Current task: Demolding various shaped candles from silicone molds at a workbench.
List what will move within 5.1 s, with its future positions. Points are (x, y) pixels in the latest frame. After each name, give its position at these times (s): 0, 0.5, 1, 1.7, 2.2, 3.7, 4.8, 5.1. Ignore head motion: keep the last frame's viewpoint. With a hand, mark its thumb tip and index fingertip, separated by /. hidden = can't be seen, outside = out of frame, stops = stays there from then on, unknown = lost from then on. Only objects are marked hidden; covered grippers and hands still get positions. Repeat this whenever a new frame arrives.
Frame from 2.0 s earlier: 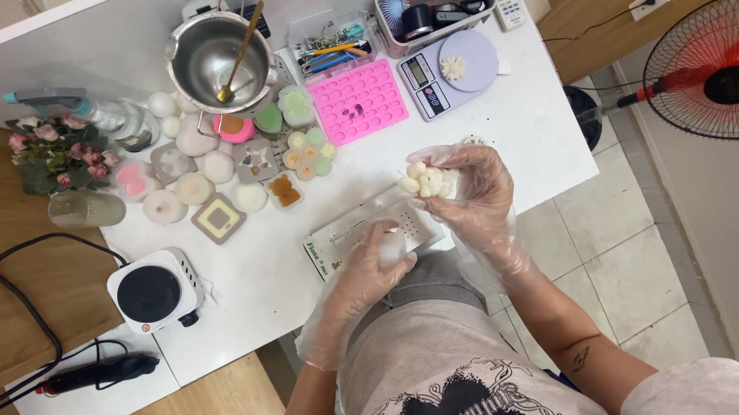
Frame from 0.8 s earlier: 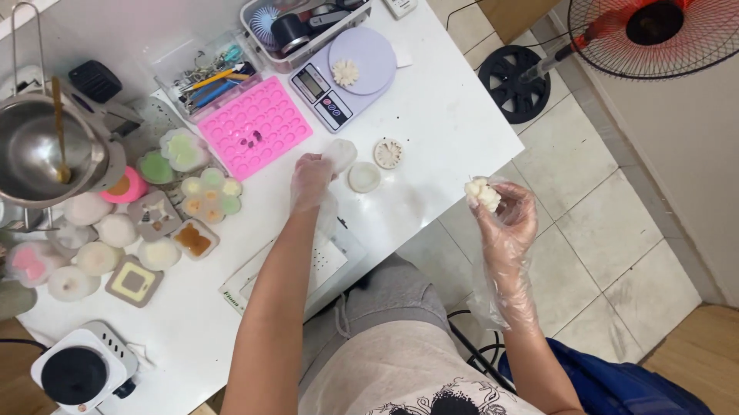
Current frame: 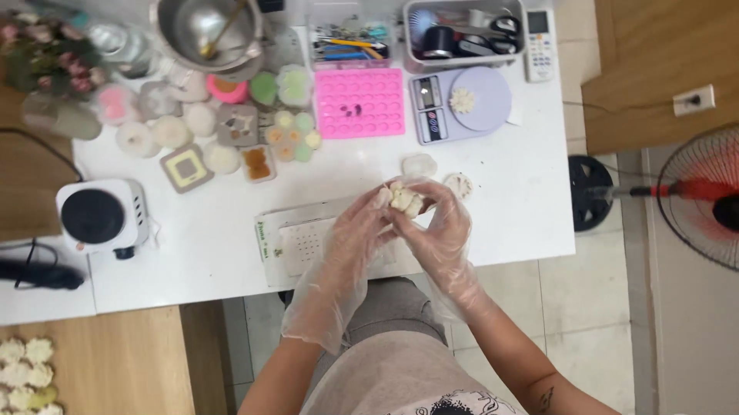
small cream figurine candle: (404, 198) (198, 318) outside outside outside hidden hidden hidden
left hand: (380, 194)/(394, 185) (184, 331)/(194, 300) outside outside outside (335, 364)/(336, 359) (391, 220)/(387, 219) (333, 203)/(331, 200)
right hand: (389, 214)/(412, 186) (212, 334)/(198, 304) outside outside/(97, 412) outside/(99, 405) (274, 261)/(301, 217) (420, 158)/(425, 146) (388, 157)/(394, 144)

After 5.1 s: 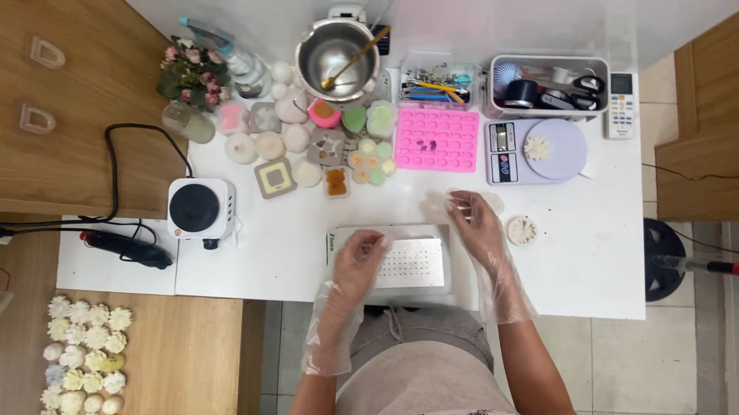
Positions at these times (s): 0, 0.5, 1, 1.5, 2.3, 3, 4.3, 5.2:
round silicone flower mold: (313, 72) (313, 72) (330, 82) (301, 54) (357, 222) (363, 245) (412, 247) (397, 219)
white daisy flower candle: hidden hidden hidden hidden (360, 222) (365, 243) (413, 245) (399, 219)
left hand: (388, 243)/(386, 240) (286, 148)/(284, 146) (336, 76)/(340, 81) (318, 71)/(288, 43) (346, 263)/(323, 183) (350, 233)/(351, 238) (430, 280)/(430, 227) (378, 198)/(395, 206)
right hand: (446, 207)/(451, 195) (445, 192)/(457, 182) (446, 211)/(463, 211) (443, 222)/(457, 220) (352, 225)/(362, 206) (390, 230)/(386, 231) (470, 237)/(448, 218) (442, 211)/(426, 229)

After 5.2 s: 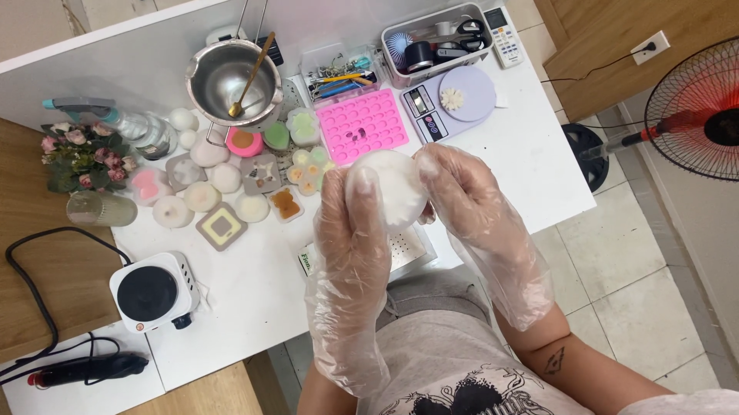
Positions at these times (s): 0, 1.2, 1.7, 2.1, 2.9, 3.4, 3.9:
round silicone flower mold: (388, 190) (393, 200) (404, 199) (398, 203) (407, 221) (403, 213) (389, 192)
white daisy flower candle: (389, 190) (393, 200) (402, 200) (398, 204) (409, 221) (404, 213) (389, 192)
left hand: (362, 176)/(379, 180) (353, 174)/(374, 157) (379, 194)/(371, 165) (361, 172)/(371, 170) (368, 194)/(377, 183) (386, 183)/(400, 202) (361, 167)/(386, 163)
right hand: (425, 164)/(417, 191) (437, 176)/(415, 166) (461, 192)/(442, 171) (449, 189)/(425, 176) (458, 199)/(421, 191) (428, 179)/(413, 201) (412, 167)/(395, 169)

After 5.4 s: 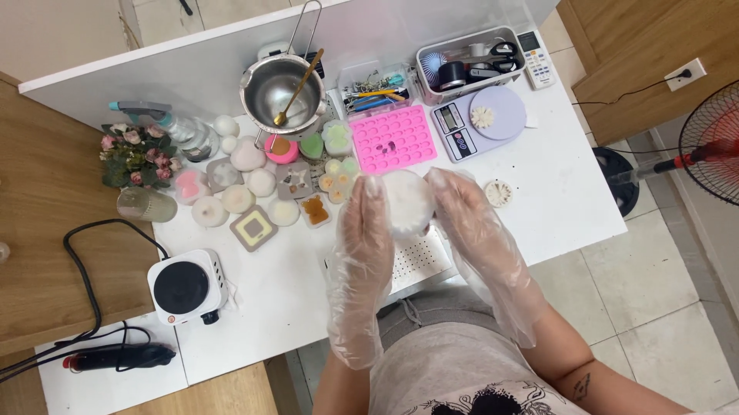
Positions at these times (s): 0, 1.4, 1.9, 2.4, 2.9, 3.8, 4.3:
round silicone flower mold: (404, 203) (396, 205) (392, 214) (407, 237) (413, 238) (400, 217) (412, 141)
white daisy flower candle: (404, 201) (398, 205) (393, 212) (407, 236) (413, 237) (400, 214) (412, 140)
left hand: (385, 199)/(381, 175) (395, 193)/(395, 182) (356, 202)/(377, 204) (379, 242)/(379, 208) (367, 213)/(391, 209) (346, 199)/(384, 206) (477, 272)/(467, 280)
right hand: (440, 178)/(423, 171) (431, 177)/(410, 180) (421, 194)/(401, 201) (430, 190)/(416, 202) (437, 193)/(421, 209) (424, 182)/(404, 184) (443, 144)/(418, 130)

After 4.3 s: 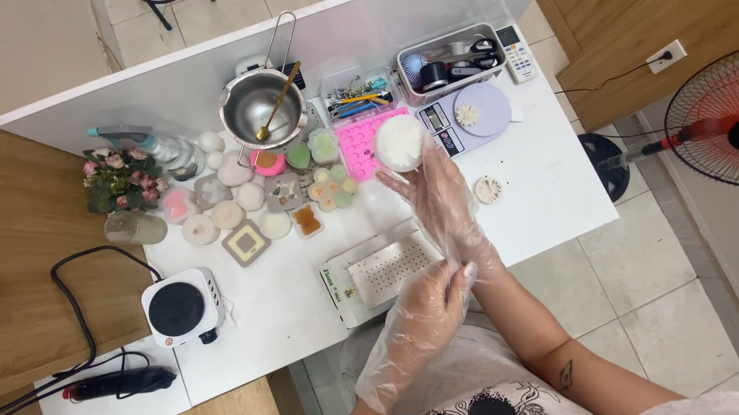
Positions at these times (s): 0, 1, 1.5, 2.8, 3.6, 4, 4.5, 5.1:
round silicone flower mold: (401, 143) (419, 156) (381, 186) (390, 196) (390, 196) (377, 204) (381, 211) (388, 210)
white daisy flower candle: (401, 142) (417, 155) (381, 185) (390, 195) (389, 194) (378, 201) (381, 210) (389, 213)
left hand: (473, 271)/(464, 279) (421, 265)/(422, 245) (364, 190)/(369, 182) (343, 193)/(367, 189) (344, 197)/(354, 183) (329, 198)/(345, 182) (336, 200)/(359, 206) (338, 195)/(375, 187)
right hand: (432, 145)/(407, 131) (435, 137)/(420, 118) (393, 186)/(394, 152) (424, 182)/(395, 174) (425, 184)/(391, 169) (421, 173)/(386, 185) (409, 178)/(382, 186) (417, 180)/(397, 179)

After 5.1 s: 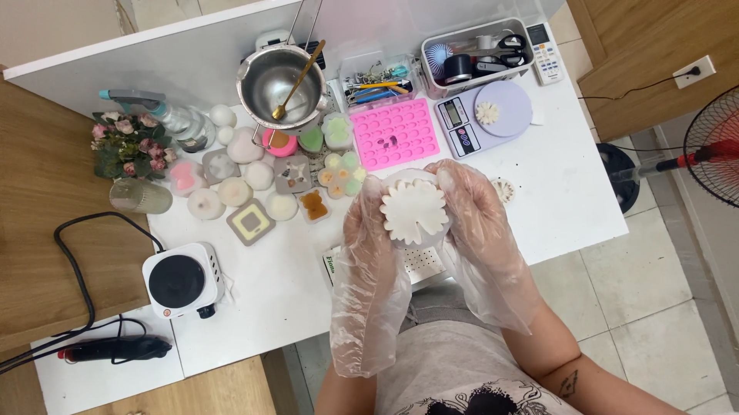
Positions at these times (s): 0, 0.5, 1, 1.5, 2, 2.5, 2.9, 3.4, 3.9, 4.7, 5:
round silicone flower mold: (415, 207) (410, 204) (408, 204) (403, 201) (391, 195) (395, 210) (405, 221) (405, 237) (406, 206) (409, 225) (411, 222)
white daisy flower candle: (415, 211) (410, 205) (408, 207) (403, 202) (391, 197) (404, 219) (413, 230) (431, 194) (409, 240) (424, 244) (482, 223)
left hand: (365, 187)/(402, 183) (364, 196)/(393, 186) (365, 200)/(390, 186) (362, 194)/(386, 183) (353, 185)/(376, 181) (386, 194)/(390, 209) (396, 208)/(391, 220) (394, 221)/(385, 229) (376, 208)/(391, 202) (390, 222)/(398, 232) (394, 211)/(400, 224)
right hand: (448, 180)/(426, 176) (448, 188)/(431, 172) (444, 189)/(426, 176) (436, 187)/(420, 165) (388, 228)/(383, 165) (411, 229)/(416, 198) (426, 239)/(415, 215) (442, 207)/(440, 195) (423, 266)/(424, 226) (419, 272)/(427, 221) (472, 241)/(486, 206)

